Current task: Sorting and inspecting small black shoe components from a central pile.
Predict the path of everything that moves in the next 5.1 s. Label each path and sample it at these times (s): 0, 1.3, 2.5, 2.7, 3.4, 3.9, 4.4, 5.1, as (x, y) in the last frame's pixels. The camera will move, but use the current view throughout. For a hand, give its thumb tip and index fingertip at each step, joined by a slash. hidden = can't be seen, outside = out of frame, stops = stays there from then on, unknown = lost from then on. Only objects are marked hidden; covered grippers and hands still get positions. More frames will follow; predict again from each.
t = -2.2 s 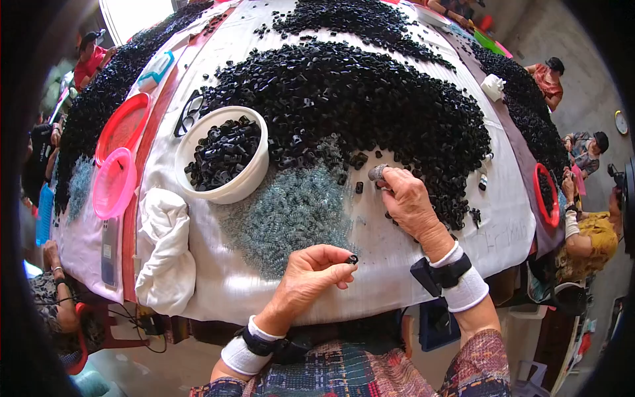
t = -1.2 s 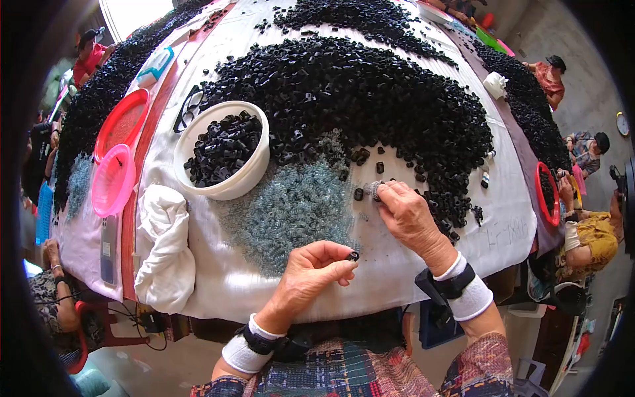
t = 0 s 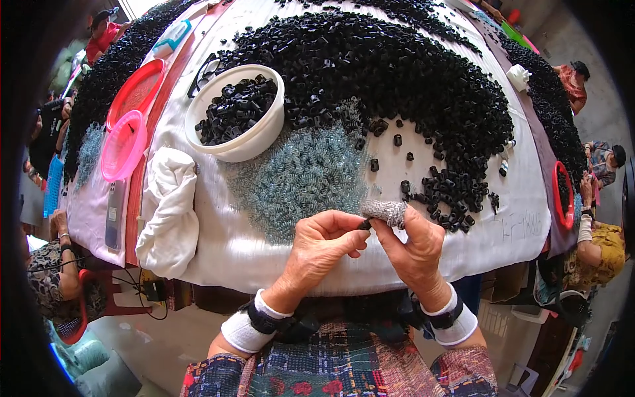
small black plastic shell: (364, 225) (369, 222) (372, 229) (373, 228) (370, 219) (368, 211) (373, 234) hidden
left hand: (364, 232)/(364, 223) (366, 223)/(367, 222) (362, 220)/(367, 222) (357, 213)/(366, 219) (383, 234)/(387, 238) (363, 220)/(372, 222) (373, 235)/(376, 239) (212, 96)/(240, 92)
right hand: (376, 220)/(378, 207) (378, 233)/(377, 217) (368, 236)/(383, 223) (369, 235)/(385, 225) (378, 237)/(394, 232) (364, 240)/(384, 197) (370, 245)/(379, 225) (402, 194)/(407, 174)

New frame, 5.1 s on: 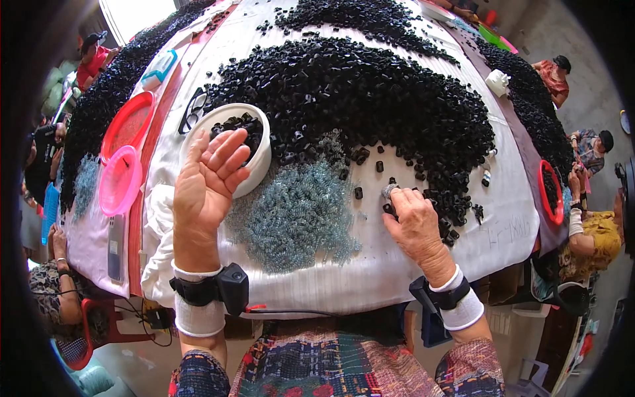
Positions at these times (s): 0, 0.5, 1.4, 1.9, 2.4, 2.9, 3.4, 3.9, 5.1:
small black plastic shell: (388, 208) (376, 211) (329, 235) (345, 243) (352, 244) (360, 249) (361, 253) (358, 247) (356, 249)
left hand: (203, 137)/(228, 132) (307, 214)/(314, 208) (324, 239)/(330, 231) (341, 248)/(344, 239) (351, 251)/(350, 243) (360, 256)/(357, 244) (359, 260)/(360, 249) (358, 256)/(359, 244) (353, 258)/(353, 248)
right hand: (387, 216)/(391, 197) (379, 218)/(380, 200) (409, 209)/(408, 197) (393, 213)/(389, 195) (393, 212)/(386, 190) (375, 249)/(364, 229) (373, 254)/(363, 234) (375, 246)/(374, 233) (398, 230)/(389, 218)

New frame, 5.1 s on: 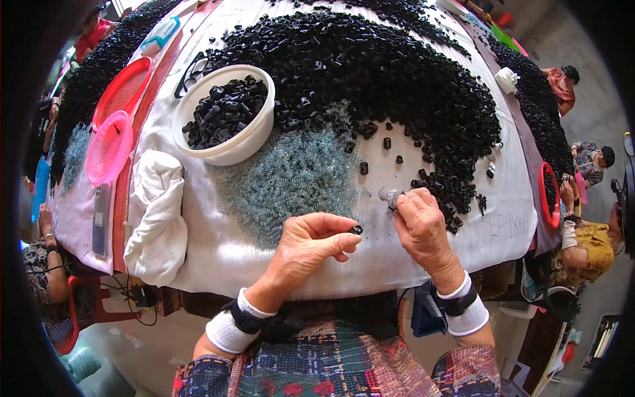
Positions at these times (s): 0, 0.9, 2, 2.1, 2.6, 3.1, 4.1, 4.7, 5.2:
small black plastic shell: (357, 229) (364, 235) (367, 227) (365, 227) (362, 242) (366, 244) hidden (271, 144) hidden
small black plastic insert: (392, 208) (373, 228) hidden hidden hidden hidden hidden hidden hidden
left hand: (354, 239)/(354, 227) (364, 243)/(363, 232) (362, 231)/(363, 230) (362, 230)/(362, 230) (356, 232)/(359, 235) (364, 235)/(363, 239) (373, 245)/(372, 243) (256, 144)/(272, 144) (220, 117)/(235, 110)
right hand: (401, 212)/(394, 198) (374, 231)/(374, 214) (376, 230)/(378, 216) (373, 234)/(376, 216) (353, 249)/(367, 225) (359, 248)/(372, 232) (367, 250)/(379, 243) (397, 184)/(401, 157) (372, 119)/(362, 98)

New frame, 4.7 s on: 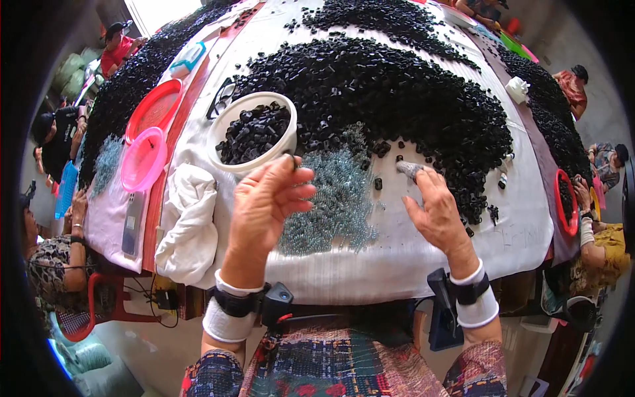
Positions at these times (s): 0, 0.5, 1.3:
left hand: (281, 161)/(295, 162) (250, 138)/(262, 133) (346, 231)/(355, 229)
right hand: (409, 197)/(413, 172) (387, 138)/(377, 119) (420, 219)/(413, 210)

